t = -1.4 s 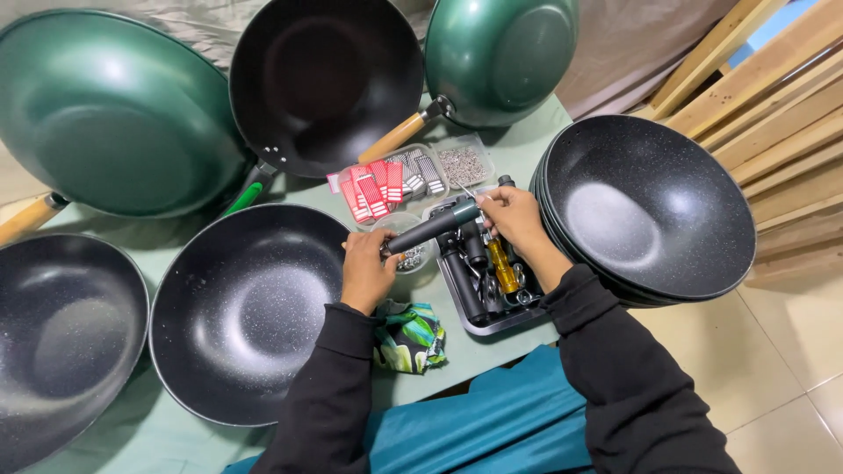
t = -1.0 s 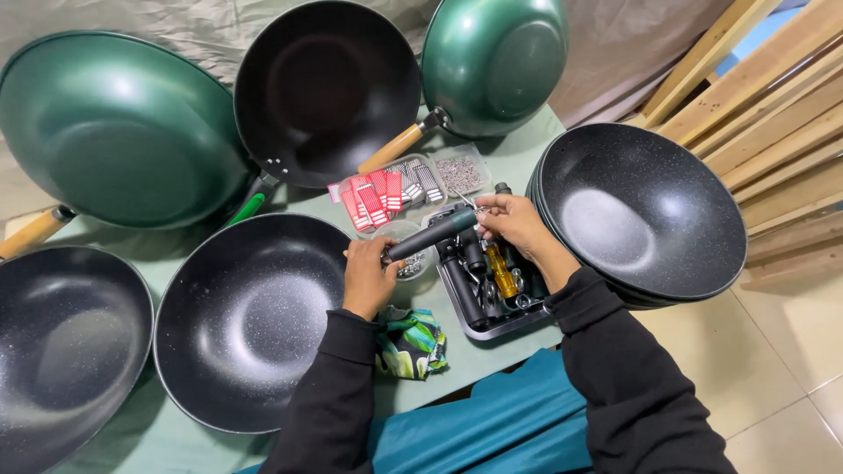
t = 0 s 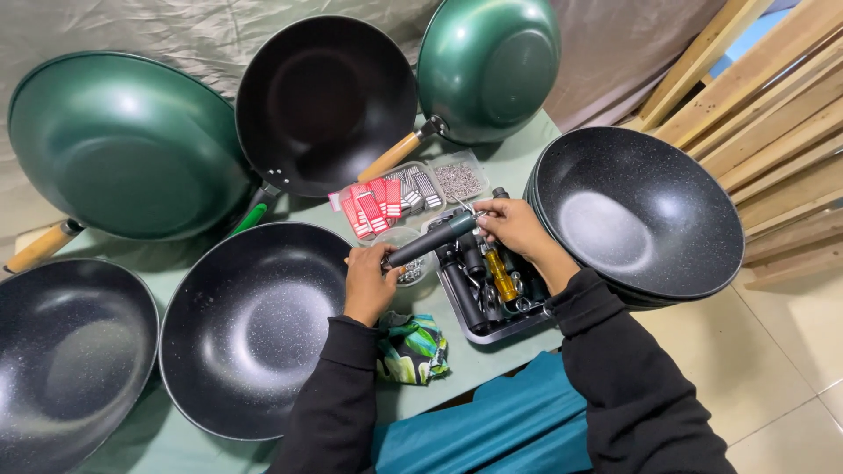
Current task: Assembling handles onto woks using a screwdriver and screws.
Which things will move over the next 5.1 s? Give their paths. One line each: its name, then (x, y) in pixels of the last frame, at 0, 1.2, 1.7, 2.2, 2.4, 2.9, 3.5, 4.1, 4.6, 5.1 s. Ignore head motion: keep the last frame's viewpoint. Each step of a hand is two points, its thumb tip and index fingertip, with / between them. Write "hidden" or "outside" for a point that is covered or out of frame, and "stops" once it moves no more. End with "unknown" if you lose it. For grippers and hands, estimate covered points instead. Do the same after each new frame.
spare black wok handle: (501, 194) (501, 194) (501, 194) (501, 194) (501, 194) (501, 194) (501, 194) (501, 194) (501, 194) (474, 197)

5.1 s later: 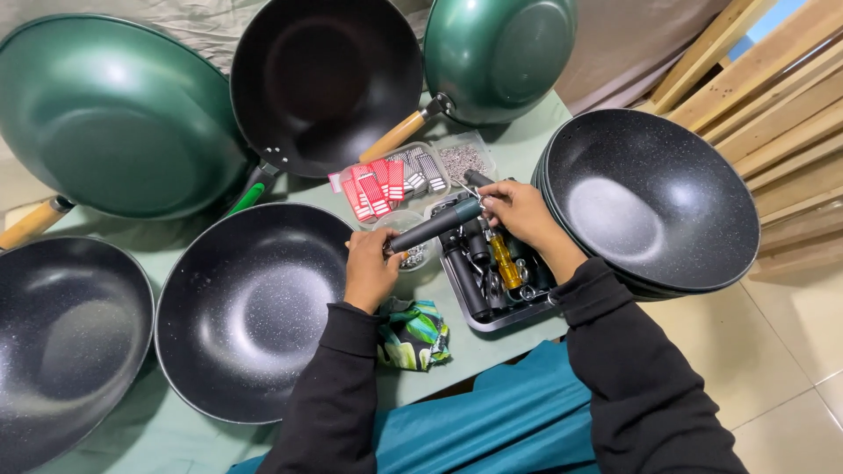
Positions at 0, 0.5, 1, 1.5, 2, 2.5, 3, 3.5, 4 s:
right hand: (487, 202)/(480, 191) (483, 199)/(478, 196) (479, 194)/(476, 194) (484, 186)/(477, 190) (479, 192)/(476, 191) (486, 185)/(480, 189) (479, 188)/(475, 196) stops

